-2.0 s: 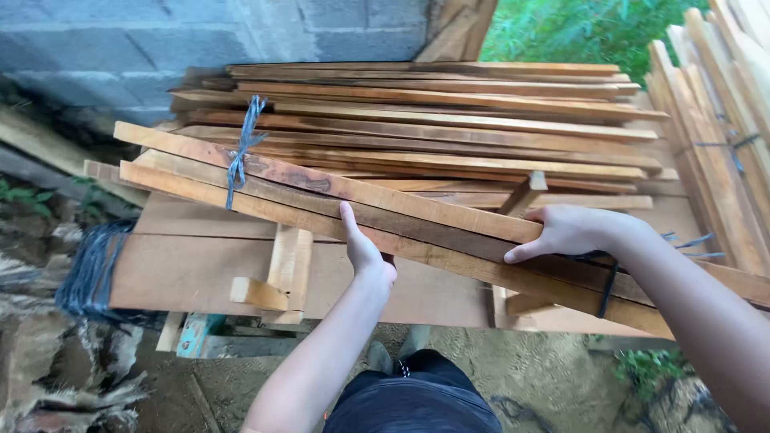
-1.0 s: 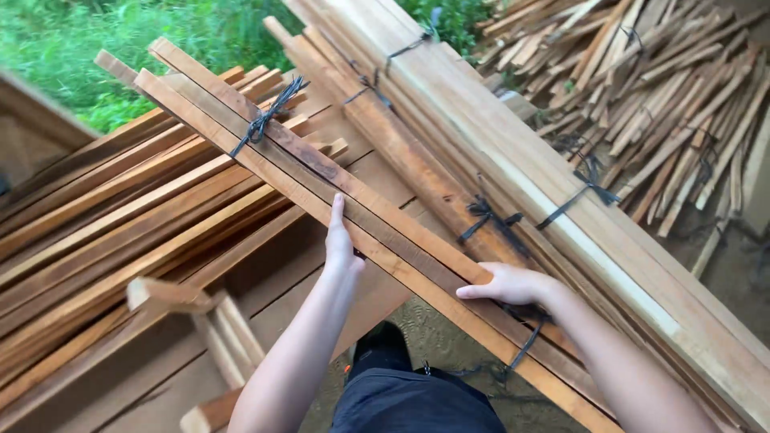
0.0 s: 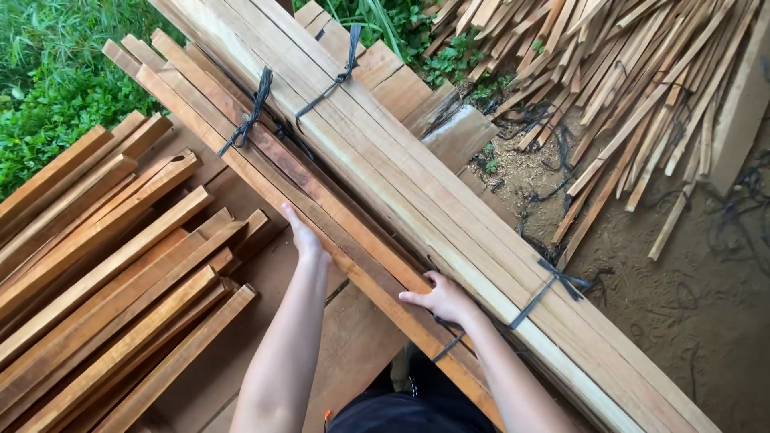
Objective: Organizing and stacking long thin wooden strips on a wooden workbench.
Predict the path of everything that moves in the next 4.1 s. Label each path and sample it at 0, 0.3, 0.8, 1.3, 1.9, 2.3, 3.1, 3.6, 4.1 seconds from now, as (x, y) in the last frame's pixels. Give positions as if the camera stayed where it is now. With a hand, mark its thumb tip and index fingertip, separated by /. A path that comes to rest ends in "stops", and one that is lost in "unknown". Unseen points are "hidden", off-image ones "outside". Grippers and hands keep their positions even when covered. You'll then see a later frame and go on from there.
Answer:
tied bundle of reddish wooden strips: (337, 226) (332, 229) (336, 241) (348, 245) (346, 248) (349, 248) (328, 258) (325, 264) (328, 280)
left hand: (283, 191)/(304, 215) (287, 215)/(290, 223) (344, 275)/(356, 282) (342, 282)/(369, 272) (352, 280)/(359, 275) (350, 282)/(367, 273) (357, 316)/(379, 308) (354, 319)/(379, 313) (352, 326)/(360, 321)
right hand: (404, 297)/(424, 282) (396, 297)/(416, 285) (396, 302)/(414, 281) (399, 339)/(424, 283) (399, 338)/(413, 282) (400, 339)/(408, 288) (465, 232)/(466, 243) (452, 240)/(452, 253) (453, 265)/(467, 242)

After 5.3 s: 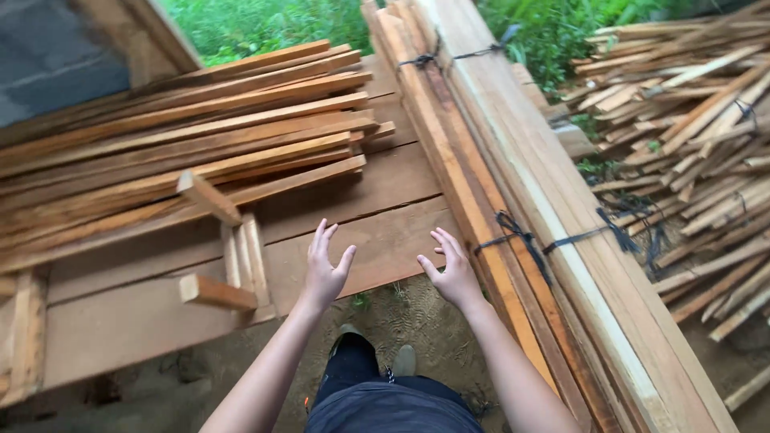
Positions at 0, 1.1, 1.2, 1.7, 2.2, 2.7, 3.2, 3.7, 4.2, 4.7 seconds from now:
long golden wooden strip: (132, 192) (132, 192) (132, 192) (132, 192) (141, 223) (121, 214) (32, 234) (105, 304) (135, 288) (127, 313)
left hand: (354, 250)/(337, 226) (109, 303)/(108, 289) (117, 290)/(116, 279) (128, 241)/(125, 231) (116, 246)/(111, 230) (87, 239)/(83, 223) (12, 253)/(7, 232) (107, 322)/(108, 305) (127, 309)/(126, 293) (116, 330)/(116, 315)
right hand: (421, 259)/(432, 234) (93, 298)/(96, 272) (88, 285)/(93, 263) (141, 225)/(157, 211) (175, 223)/(176, 200) (152, 216)/(143, 195) (50, 238)/(47, 215) (137, 305)/(143, 288) (153, 292)/(164, 273) (146, 319)/(160, 300)

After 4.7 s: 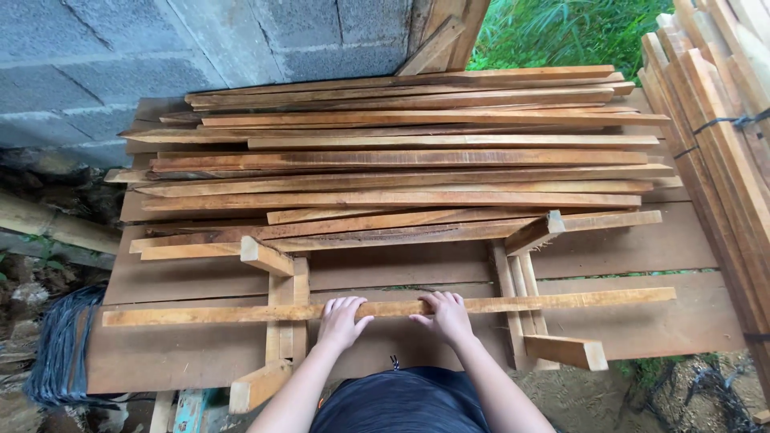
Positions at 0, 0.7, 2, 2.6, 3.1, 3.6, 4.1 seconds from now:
long golden wooden strip: (391, 308) (398, 336) (395, 336) (395, 340) (393, 343) (395, 342) (398, 346)
left hand: (369, 320)/(365, 302) (371, 346)/(363, 328) (368, 350)/(360, 334) (370, 353)/(365, 335) stops
right hand: (413, 320)/(420, 301) (417, 343)/(422, 323) (418, 346)/(428, 328) (412, 344)/(424, 328) (419, 344)/(438, 331) stops

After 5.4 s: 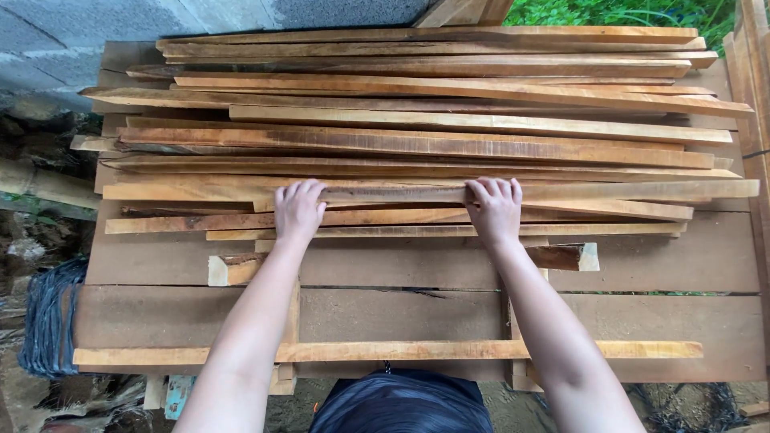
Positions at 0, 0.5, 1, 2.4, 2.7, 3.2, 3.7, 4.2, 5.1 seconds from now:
shorter pale strip with bark edge: (439, 231) (438, 230) (419, 222) (395, 290) (379, 297) (373, 335) stops
left hand: (324, 203)/(325, 186) (343, 245)/(339, 221) (335, 227)/(329, 213) (366, 298)/(352, 282) (362, 305)/(352, 287) (365, 352)/(359, 330) (368, 355)/(369, 349) (369, 356)/(366, 352) (363, 349)/(369, 338)
right hand: (467, 199)/(467, 181) (441, 248)/(447, 222) (454, 232)/(460, 220) (413, 301)/(430, 283) (415, 304)/(428, 289) (414, 338)/(425, 325) (394, 342)/(415, 328) (403, 340)/(410, 325) (420, 356)/(403, 322)

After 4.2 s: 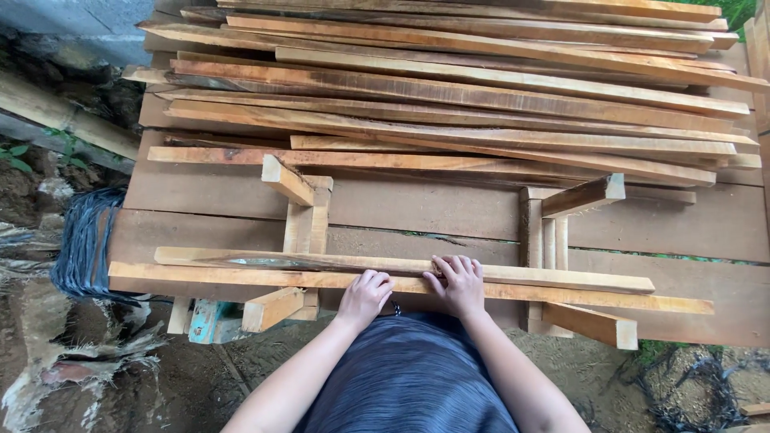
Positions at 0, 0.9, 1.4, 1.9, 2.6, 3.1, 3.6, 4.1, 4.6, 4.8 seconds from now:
long golden wooden strip: (407, 285) (409, 285) (400, 278) (434, 234) (423, 236) (410, 266) stops
shorter pale strip with bark edge: (403, 267) (401, 269) (404, 266) (404, 266) (404, 283) (393, 281) stops
left hand: (391, 291)/(389, 287) (385, 285)/(392, 275) (387, 289)/(392, 271) (403, 243)/(402, 231) (409, 294)/(410, 275) (402, 289)/(399, 252) (403, 290)/(391, 258) (403, 292)/(392, 247) (401, 290)/(391, 260) (400, 293)/(394, 258)
right hand: (426, 274)/(434, 259) (440, 295)/(426, 259) (443, 295)/(426, 258) (433, 246)/(436, 225) (426, 244)/(434, 230) (421, 272)/(426, 259) (419, 277)/(435, 271) (423, 271)/(429, 255) (414, 272)/(433, 269) (415, 272)/(432, 264)

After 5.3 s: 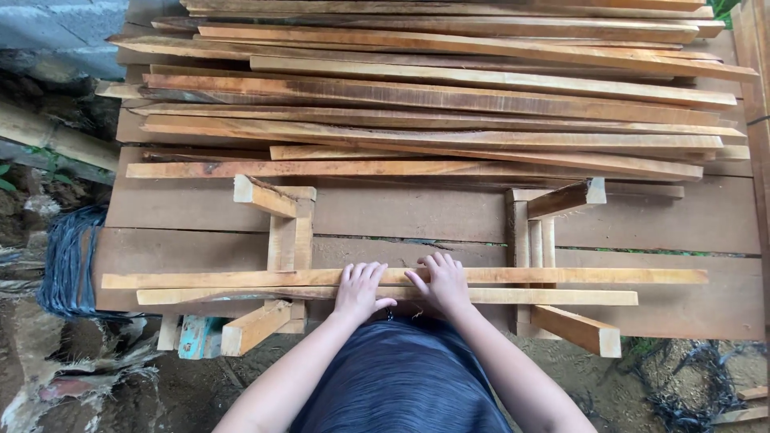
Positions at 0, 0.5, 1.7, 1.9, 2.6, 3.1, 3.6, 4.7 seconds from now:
long reddish-brown saw-marked strip: (431, 97) (431, 97) (427, 106) (434, 102) (396, 263) (417, 257) (415, 270) (416, 266)
left hand: (391, 304)/(385, 266) (398, 306)/(378, 285) (335, 133)/(334, 118) (334, 129)/(335, 111) (328, 278)/(327, 265) (351, 265)/(342, 250) (354, 273)/(344, 262) (384, 308)/(386, 277)
right hand: (409, 274)/(421, 264) (403, 279)/(421, 283) (474, 134)/(483, 121) (480, 131)/(499, 120) (462, 265)/(473, 262) (453, 263)/(466, 252) (447, 266)/(463, 264) (414, 274)/(427, 258)

